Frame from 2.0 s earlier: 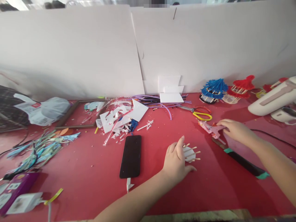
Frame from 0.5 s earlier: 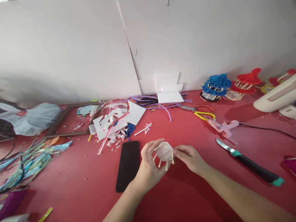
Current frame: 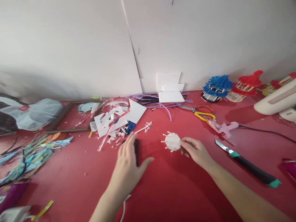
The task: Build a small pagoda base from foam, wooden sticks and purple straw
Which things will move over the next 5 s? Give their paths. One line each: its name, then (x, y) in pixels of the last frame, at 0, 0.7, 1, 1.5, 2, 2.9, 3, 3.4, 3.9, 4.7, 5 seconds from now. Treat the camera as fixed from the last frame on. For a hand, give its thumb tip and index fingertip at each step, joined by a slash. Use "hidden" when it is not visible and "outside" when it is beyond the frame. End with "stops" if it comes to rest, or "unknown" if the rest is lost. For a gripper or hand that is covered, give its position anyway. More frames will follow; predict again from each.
black smartphone: (136, 150) (131, 161) (119, 162) (125, 160) (124, 167) (128, 167) (128, 167) (128, 163) stops
square white foam sheet: (171, 97) (171, 97) (171, 97) (171, 97) (171, 97) (171, 97) (171, 97) (171, 97) (170, 92) (168, 87) (169, 87)
left hand: (150, 157)/(136, 136) (137, 160)/(121, 148) (125, 154)/(121, 146) (116, 148)/(131, 147) (120, 152)/(133, 155) unknown
right hand: (180, 141)/(180, 149) (182, 139)/(183, 146) (182, 138)/(182, 144) (183, 138)/(182, 145) (183, 138)/(182, 145) (187, 143)/(186, 147) (188, 143)/(187, 147) (186, 110)/(182, 108) unknown

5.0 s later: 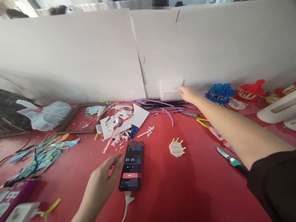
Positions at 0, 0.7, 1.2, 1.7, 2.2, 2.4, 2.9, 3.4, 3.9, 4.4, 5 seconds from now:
white foam base with wooden sticks: (176, 148) (176, 148) (176, 148) (176, 148) (176, 148) (176, 148) (176, 148) (176, 148) (172, 148) (165, 150) (164, 150)
square white foam sheet: (172, 93) (157, 104) (154, 119) (170, 92) stops
left hand: (120, 161)/(121, 155) (133, 140)/(133, 131) (143, 132)/(142, 130) (121, 148)/(122, 146) (138, 160)/(124, 145) (139, 157)/(128, 143) (140, 154)/(129, 141) (140, 155)/(130, 142) (166, 160)/(162, 142) (166, 158)/(163, 138) (166, 158)/(165, 141)
right hand: (177, 93)/(178, 89) (171, 109)/(170, 103) (172, 117)/(169, 113) (179, 88)/(178, 87) (183, 97)/(185, 91) (185, 105)/(188, 99) (194, 135)/(194, 130) (189, 149)/(184, 140) (180, 147)/(177, 144) (177, 122)/(173, 122) (160, 102)/(160, 99)

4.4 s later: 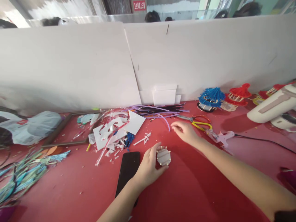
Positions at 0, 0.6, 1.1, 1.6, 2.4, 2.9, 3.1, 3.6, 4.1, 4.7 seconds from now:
white foam base with wooden sticks: (164, 157) (162, 157) (160, 154) (156, 150) (145, 144) (145, 142) (144, 143) (147, 146) (146, 143) (147, 143)
purple straw: hidden hidden hidden hidden (176, 128) (173, 134) (173, 139) (173, 140) (175, 142) (176, 142)
left hand: (165, 166)/(161, 145) (165, 166)/(163, 148) (164, 162)/(160, 147) (153, 148)/(156, 144) (144, 146)/(145, 145) (142, 145)/(143, 145) (143, 146)/(143, 141) (144, 146)/(144, 147) (142, 143)/(144, 143) (143, 145)/(143, 143)
right hand: (174, 127)/(170, 127) (156, 108)/(156, 105) unknown

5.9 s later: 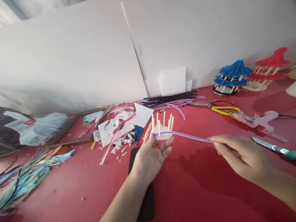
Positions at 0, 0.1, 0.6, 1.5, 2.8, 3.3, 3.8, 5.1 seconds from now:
white foam base with wooden sticks: (162, 131) (161, 131) (168, 133) (185, 145) (179, 139) (179, 139) (180, 136) (182, 138)
purple straw: (190, 137) (190, 137) (191, 131) (195, 153) (193, 146) (191, 149) (195, 150) (229, 154)
left hand: (155, 133)/(155, 134) (155, 133)/(156, 134) (165, 138)/(161, 128) (187, 158)/(189, 147) (180, 149)/(183, 145) (180, 149)/(182, 145) (180, 150)/(182, 143) (185, 151)/(186, 147)
right hand: (218, 145)/(210, 142) (218, 146)/(210, 143) (215, 137)/(208, 134) (207, 155)/(201, 155) (207, 152)/(198, 149) (204, 154)/(196, 151) (208, 154)/(202, 152) (199, 172)/(186, 160)

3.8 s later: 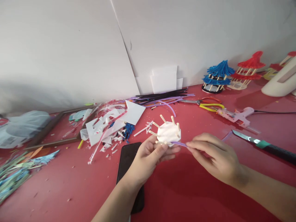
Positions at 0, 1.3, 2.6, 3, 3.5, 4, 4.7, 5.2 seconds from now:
white foam base with wooden sticks: (169, 132) (170, 134) (169, 135) (173, 137) (174, 137) (176, 138) stops
purple straw: (182, 144) (211, 146) (186, 150) (181, 149) (180, 149) (181, 150) (181, 151) (183, 148)
left hand: (168, 145)/(171, 138) (172, 145)/(174, 142) (166, 147)/(167, 146) (175, 147)/(175, 144) (177, 148)/(178, 143) (179, 153)/(178, 150) (179, 153)/(183, 146) (184, 155)/(183, 147)
right hand: (194, 147)/(188, 146) (185, 165)/(173, 154) (192, 151)/(189, 151) (195, 155)/(188, 151) (193, 152)/(185, 149) (182, 150)/(184, 151) (182, 149)/(188, 150) (183, 148)/(188, 153)

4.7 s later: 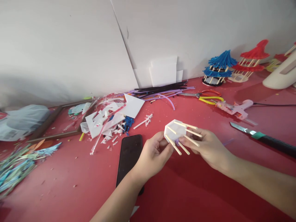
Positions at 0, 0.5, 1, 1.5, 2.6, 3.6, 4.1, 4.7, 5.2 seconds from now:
white foam base with wooden sticks: (175, 131) (175, 133) (172, 130) (171, 129) (175, 126) (170, 128) (163, 126) stops
purple straw: (179, 142) (181, 140) (177, 140) (177, 140) (178, 136) (180, 141) (179, 139) stops
left hand: (177, 145)/(180, 137) (180, 146)/(180, 139) (174, 141)/(175, 137) (173, 139)/(174, 135) (175, 140)/(174, 135) (174, 139)/(172, 135) (170, 136)/(166, 133) (167, 138)/(162, 130) (164, 139)/(159, 131)
right hand: (179, 141)/(185, 142) (180, 140)/(185, 145) (187, 143)/(181, 143) (186, 143)/(181, 144) (187, 138)/(184, 138) (183, 143)/(179, 142) (183, 143)/(179, 140) (185, 145)/(182, 144) (183, 145)/(183, 146)

